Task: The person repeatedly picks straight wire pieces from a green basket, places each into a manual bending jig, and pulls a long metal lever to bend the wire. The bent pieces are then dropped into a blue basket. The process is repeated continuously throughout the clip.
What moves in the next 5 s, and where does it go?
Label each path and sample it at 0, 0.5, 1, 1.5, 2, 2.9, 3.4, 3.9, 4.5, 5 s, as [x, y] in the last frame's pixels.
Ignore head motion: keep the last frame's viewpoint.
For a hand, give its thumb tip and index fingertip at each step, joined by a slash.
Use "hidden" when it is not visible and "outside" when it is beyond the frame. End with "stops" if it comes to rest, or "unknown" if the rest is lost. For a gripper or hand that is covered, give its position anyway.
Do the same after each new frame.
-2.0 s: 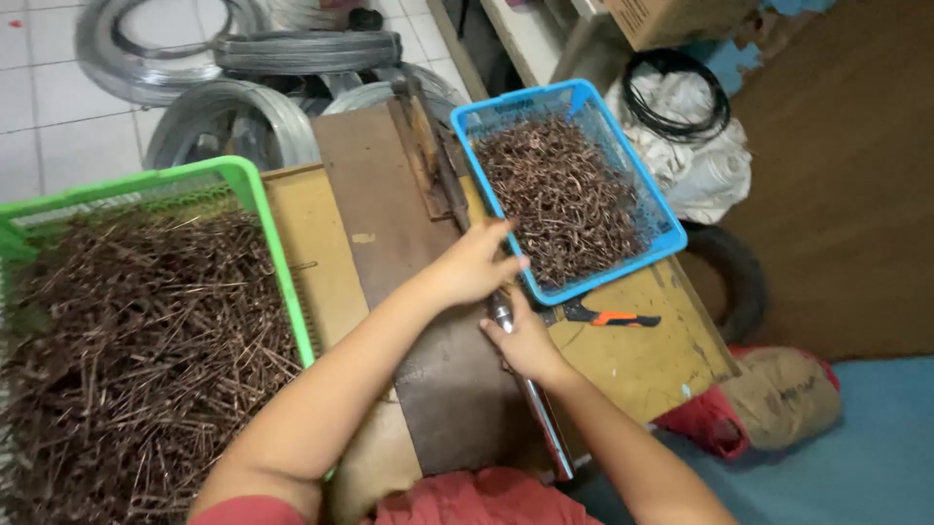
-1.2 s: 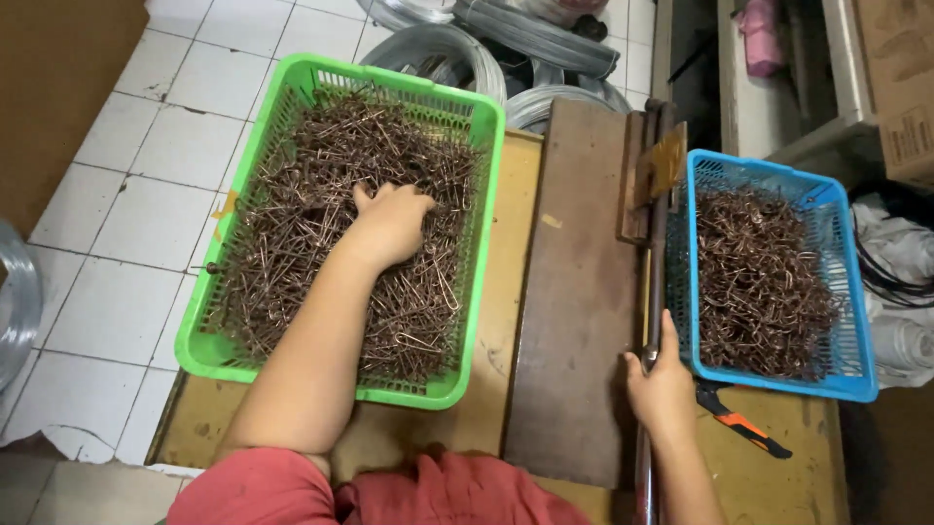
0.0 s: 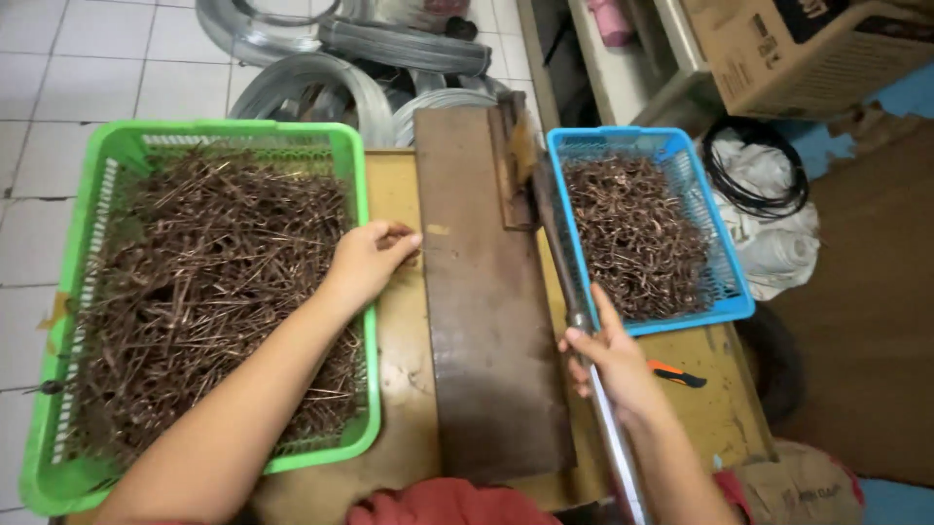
long metal lever: [579, 322] [631, 244] [626, 248] [616, 272] [582, 309] [565, 318] [562, 321] stops
copper-colored wire piece: [420, 246] [496, 170] [511, 168] [518, 164] [525, 159] [537, 171] [537, 171] [537, 171] [537, 171] [524, 165]
left hand: [425, 242]/[418, 234] [479, 165]/[474, 176] [505, 158]/[494, 172] [509, 170]/[508, 166] [511, 169]/[514, 160] [606, 290]/[606, 271] [608, 290]/[621, 251] [610, 289]/[620, 246] [518, 179]/[490, 160] [508, 172]/[507, 159]
right hand: [569, 333]/[595, 286] [621, 256]/[631, 206] [616, 265]/[621, 212] [609, 284]/[614, 238] [564, 315]/[587, 273] [550, 330]/[593, 277] [551, 329]/[581, 277] [549, 333]/[577, 282] [553, 332]/[589, 271] [542, 332]/[560, 296]

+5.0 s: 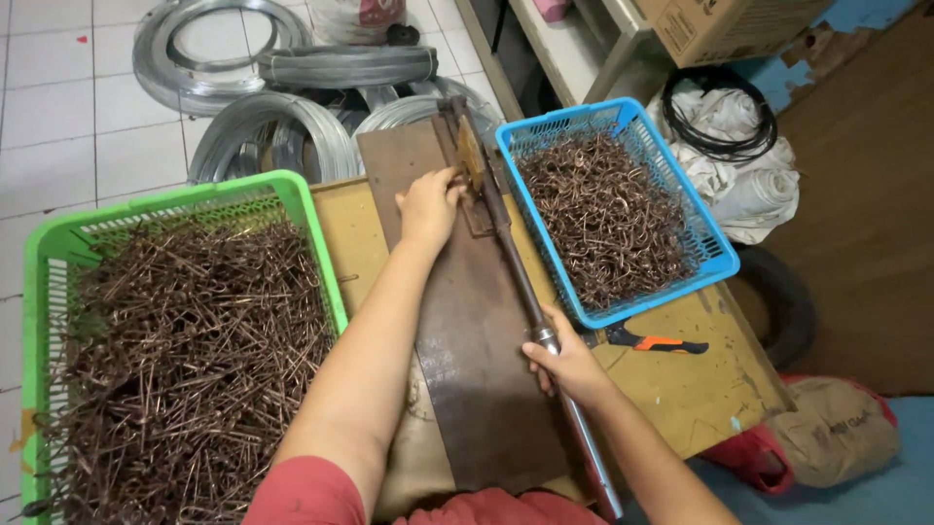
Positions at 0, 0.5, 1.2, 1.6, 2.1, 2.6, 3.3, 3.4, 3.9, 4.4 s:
long metal lever: [543, 334] [572, 292] [542, 330] [530, 329] [529, 333] [533, 334] [548, 325] stops
copper-colored wire piece: [467, 184] [467, 192] [446, 194] [542, 164] hidden hidden hidden hidden hidden hidden
left hand: [461, 186]/[458, 173] [464, 192]/[465, 190] [437, 165]/[440, 184] [523, 168]/[527, 136] [617, 233]/[618, 194] [325, 297]/[305, 257] [319, 328]/[305, 308] [309, 328]/[300, 297] [295, 327]/[299, 315] [259, 310]/[265, 292]
right hand: [526, 346]/[538, 304] [560, 302]/[572, 251] [523, 343]/[542, 293] [508, 340]/[522, 299] [509, 345]/[523, 306] [514, 343]/[527, 309] [530, 335]/[537, 303] stops

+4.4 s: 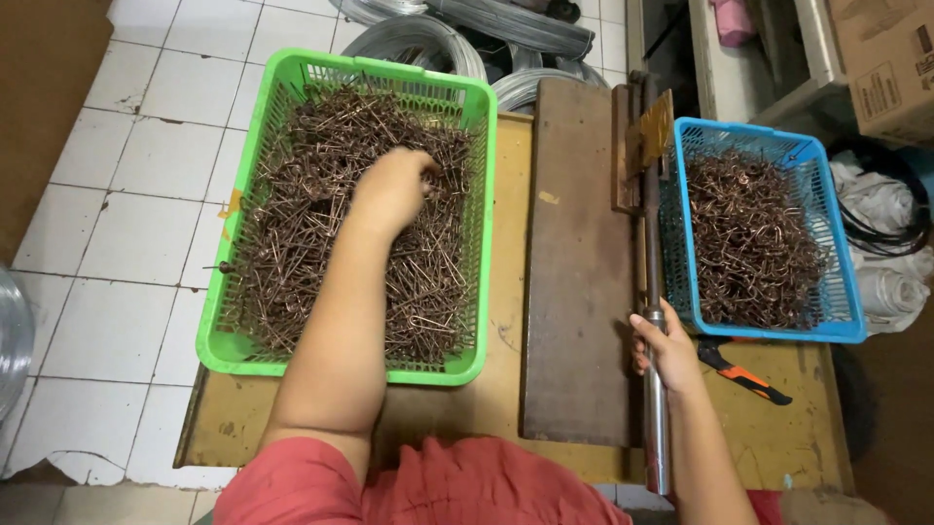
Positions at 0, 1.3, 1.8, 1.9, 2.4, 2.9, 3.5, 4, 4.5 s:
long metal lever: [654, 315] [654, 319] [651, 318] [656, 316] [782, 243] [794, 244] [788, 253] [775, 268] [776, 271]
copper-colored wire piece: hidden [453, 222] [483, 189] [487, 187] [611, 155] [629, 146] [632, 150] [636, 147] [655, 148]
left hand: [427, 191]/[436, 179] [454, 228]/[447, 227] [470, 175]/[463, 158] [479, 181]/[472, 164] [601, 142]/[585, 137] [606, 142]/[605, 146] [634, 146]/[614, 146] [626, 146]/[617, 150] [646, 148]/[632, 145]
right hand: [638, 317]/[651, 295] [636, 319]/[647, 295] [638, 319]/[654, 294] [646, 319]/[670, 290] [781, 253]/[793, 209] [796, 258]/[795, 212] [785, 263]/[786, 220] [770, 278]/[776, 234] [770, 284]/[775, 240]

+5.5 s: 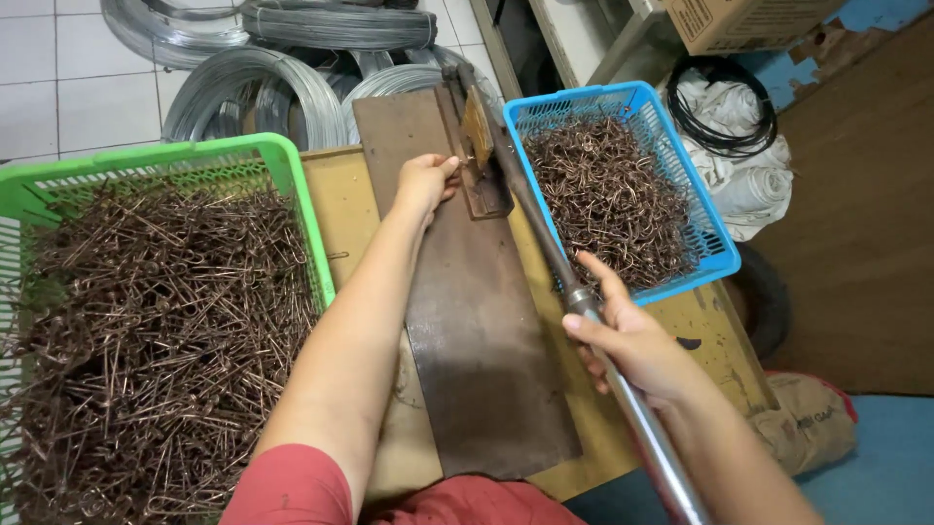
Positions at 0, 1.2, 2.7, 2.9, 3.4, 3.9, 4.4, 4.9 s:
long metal lever: [581, 302] [538, 316] [532, 325] [553, 310] [587, 197] [533, 328] [525, 327] [525, 326]
copper-colored wire piece: [466, 160] [466, 157] [466, 157] [465, 157] [466, 197] [489, 203] [561, 230] hidden
left hand: [458, 158]/[454, 162] [586, 279]/[590, 255] [440, 139]/[435, 135] [454, 156]/[455, 155] [445, 203]/[459, 213] [478, 193]/[477, 209] [555, 232]/[560, 213] [461, 336]/[451, 288]
right hand: [569, 323]/[578, 260] [523, 343]/[562, 271] [512, 333]/[517, 337] [540, 315]/[548, 338] [609, 211]/[599, 152] [513, 361]/[539, 302] [501, 356]/[522, 308] [507, 350]/[535, 301]

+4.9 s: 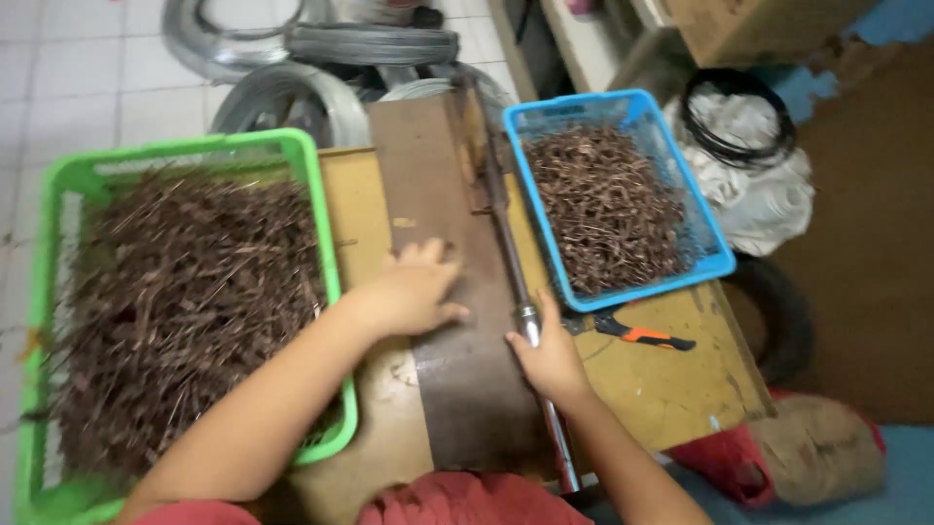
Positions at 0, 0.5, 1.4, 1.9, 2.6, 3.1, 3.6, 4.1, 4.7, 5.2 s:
long metal lever: [528, 314] [535, 310] [533, 310] [534, 309] [534, 310] [534, 309] [534, 312] [581, 237] stops
copper-colored wire piece: hidden hidden hidden hidden [299, 290] [259, 250] [280, 249] [430, 156] [463, 150] [468, 149]
left hand: [464, 315]/[458, 272] [300, 289]/[287, 253] [315, 294]/[319, 287] [332, 297]/[327, 275] [303, 310]/[309, 292] [269, 261]/[261, 229] [283, 249]/[270, 234] [412, 137]/[405, 140] [441, 140]/[438, 147] [446, 146]/[445, 153]
right hand: [510, 334]/[540, 290] [511, 330]/[540, 286] [509, 335]/[537, 292] [510, 333]/[537, 291] [511, 333]/[537, 291] [512, 331]/[538, 289] [516, 332]/[537, 293] [575, 266]/[581, 209] [581, 261]/[581, 205] [573, 264]/[575, 210]

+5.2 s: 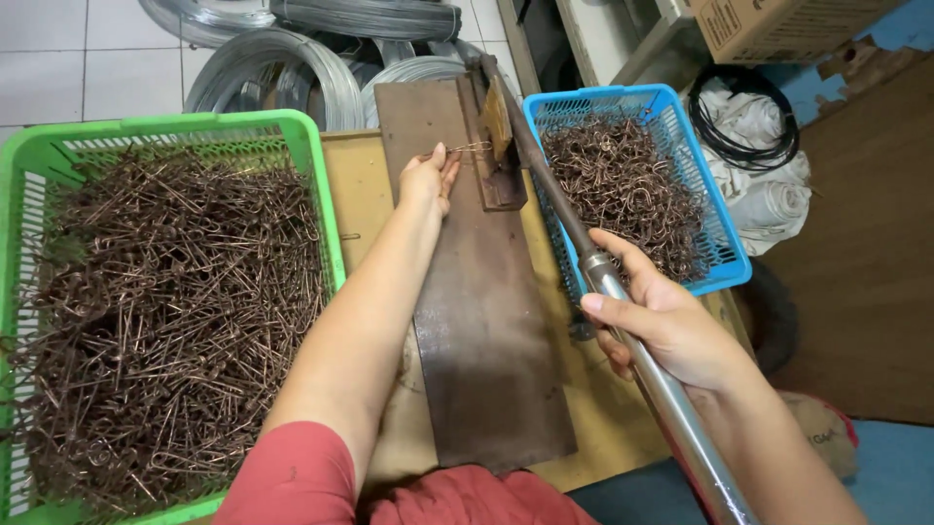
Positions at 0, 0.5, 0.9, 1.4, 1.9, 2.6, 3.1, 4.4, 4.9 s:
long metal lever: [595, 264] [592, 269] [591, 287] [567, 305] [562, 304] [556, 303] [548, 308] [550, 320] [553, 320]
copper-colored wire piece: [466, 149] [475, 157] [485, 154] [497, 147] [503, 147] [501, 150] [499, 154] hidden [492, 147]
left hand: [442, 144]/[439, 150] [465, 149]/[459, 154] [480, 148]/[471, 154] [490, 142]/[481, 146] [496, 141]/[486, 144] [547, 155]/[562, 143] [605, 275]/[607, 244] [496, 157]/[469, 143] [491, 147]/[485, 143]
right hand: [587, 304]/[589, 238] [581, 309]/[584, 242] [578, 321]/[583, 261] [551, 335]/[566, 285] [540, 328]/[561, 279] [533, 328]/[581, 272] [535, 334]/[566, 271] [536, 334]/[569, 269] [536, 324]/[570, 271]

